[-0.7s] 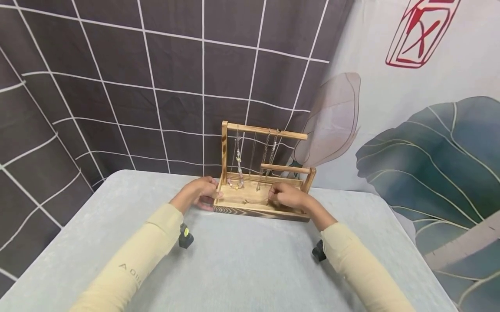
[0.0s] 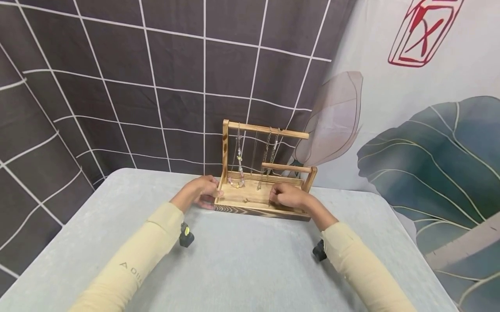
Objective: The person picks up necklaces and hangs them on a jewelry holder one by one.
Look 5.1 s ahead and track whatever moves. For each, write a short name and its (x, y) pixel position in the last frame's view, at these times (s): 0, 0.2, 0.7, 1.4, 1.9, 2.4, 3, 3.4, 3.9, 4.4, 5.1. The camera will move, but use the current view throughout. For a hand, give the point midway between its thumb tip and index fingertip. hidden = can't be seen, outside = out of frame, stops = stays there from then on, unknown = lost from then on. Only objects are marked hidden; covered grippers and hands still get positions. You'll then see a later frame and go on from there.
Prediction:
thin chain necklace with small pendant: (255, 200) (256, 200) (256, 200) (256, 199) (257, 198) (259, 195) (262, 197) (262, 197) (259, 195) (263, 193) (268, 191)
right hand: (275, 200) (278, 197) (270, 197) (267, 200) (268, 198) (267, 191) (271, 194) (272, 194) (268, 189) (267, 191) (271, 188)

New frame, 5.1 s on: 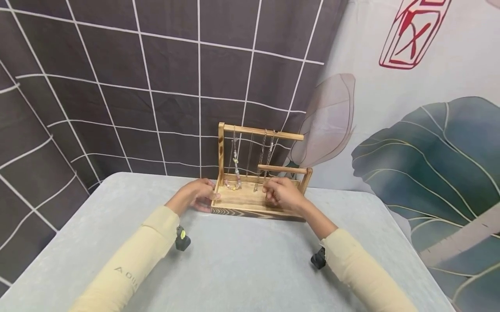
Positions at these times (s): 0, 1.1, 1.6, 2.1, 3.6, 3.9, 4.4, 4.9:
thin chain necklace with small pendant: (264, 192) (280, 173) (292, 163) (300, 154) (290, 150) (280, 150) (271, 154) (270, 155)
right hand: (268, 189) (283, 151) (293, 141) (303, 132) (297, 125) (289, 131) (281, 143) (280, 149)

